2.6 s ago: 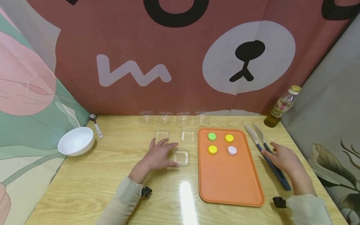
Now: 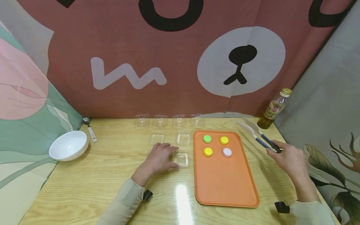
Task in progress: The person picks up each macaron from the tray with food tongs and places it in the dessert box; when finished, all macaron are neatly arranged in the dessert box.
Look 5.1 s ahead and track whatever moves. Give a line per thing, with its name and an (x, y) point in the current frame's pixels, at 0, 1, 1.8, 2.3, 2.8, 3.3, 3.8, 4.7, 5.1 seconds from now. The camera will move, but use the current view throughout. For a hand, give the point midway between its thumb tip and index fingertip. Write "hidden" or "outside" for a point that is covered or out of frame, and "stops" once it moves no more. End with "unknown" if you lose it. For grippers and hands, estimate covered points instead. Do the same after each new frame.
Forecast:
food tongs with blue handles: (262, 139) (234, 147) (228, 147) (227, 147) (228, 144) (229, 141) (226, 143) (218, 152) (215, 154)
green macaron: (207, 139) (207, 139) (207, 139) (207, 138) (207, 134) (206, 131) (202, 132) (193, 143) (191, 146)
right hand: (272, 146) (247, 154) (241, 153) (240, 153) (241, 149) (242, 147) (239, 149) (232, 158) (230, 160)

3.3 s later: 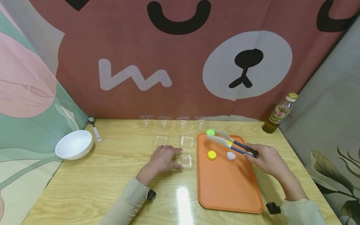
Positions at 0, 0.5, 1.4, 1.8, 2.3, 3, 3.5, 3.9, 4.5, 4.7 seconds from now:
food tongs with blue handles: (233, 144) (230, 146) (222, 155) (219, 157) (211, 161) (209, 163) (209, 162) (209, 162) (212, 162) (215, 159)
green macaron: (210, 133) (206, 135) (197, 145) (195, 149) (188, 155) (185, 156) (186, 157) (186, 158) stops
right hand: (246, 151) (243, 153) (236, 162) (234, 164) (226, 167) (222, 168) (223, 168) (223, 167) (226, 167) (231, 164)

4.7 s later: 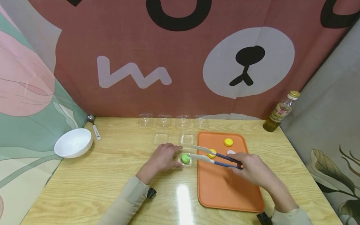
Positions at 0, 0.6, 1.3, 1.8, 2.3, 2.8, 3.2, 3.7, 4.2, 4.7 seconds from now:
food tongs with blue handles: (215, 158) (229, 149) (242, 146) (246, 146) (249, 147) (249, 150) stops
left hand: (184, 157) (184, 157) (185, 153) (184, 136) (187, 134) (188, 135) (189, 136) stops
right hand: (231, 163) (244, 156) (256, 153) (260, 153) (264, 155) (264, 156) stops

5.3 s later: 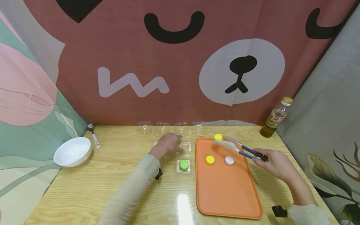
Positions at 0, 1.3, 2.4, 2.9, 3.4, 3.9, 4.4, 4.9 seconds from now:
food tongs with blue handles: (241, 149) (215, 145) (204, 146) (204, 147) (205, 147) (211, 146) (224, 148) (233, 154)
yellow macaron: (218, 137) (193, 138) (184, 142) (186, 145) stops
left hand: (185, 144) (185, 144) (185, 145) (185, 145) (185, 145) (185, 145) (185, 143) (175, 139)
right hand: (254, 155) (227, 151) (217, 150) (216, 150) (218, 150) (224, 151) (238, 153) (247, 160)

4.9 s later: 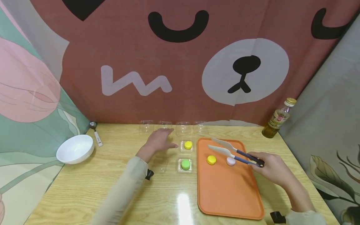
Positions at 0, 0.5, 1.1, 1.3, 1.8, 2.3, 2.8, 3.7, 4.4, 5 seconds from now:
food tongs with blue handles: (235, 154) (239, 161) (237, 167) (237, 168) (236, 169) (236, 169) (235, 169) (231, 157) (219, 149) (200, 141)
yellow macaron: (211, 160) (211, 160) (211, 160) (211, 160) (211, 160) (211, 159) (211, 159) (206, 149) (194, 141) (178, 135)
left hand: (177, 138) (160, 138) (156, 141) unknown
right hand: (249, 160) (253, 168) (251, 174) (251, 174) (250, 175) (249, 175) (249, 174) (245, 163) (232, 154) (213, 143)

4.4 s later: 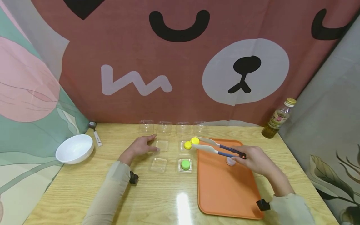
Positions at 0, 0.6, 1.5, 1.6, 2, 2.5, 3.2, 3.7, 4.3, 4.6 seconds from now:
food tongs with blue handles: (219, 149) (200, 141) (183, 142) (183, 142) (181, 142) (182, 142) (183, 143) (200, 140) (226, 146) (238, 151)
yellow macaron: (195, 141) (178, 135) (163, 140) (162, 141) (162, 141) stops
right hand: (232, 154) (213, 144) (194, 145) (193, 144) (192, 145) (193, 145) (195, 145) (212, 143) (240, 152) (251, 157)

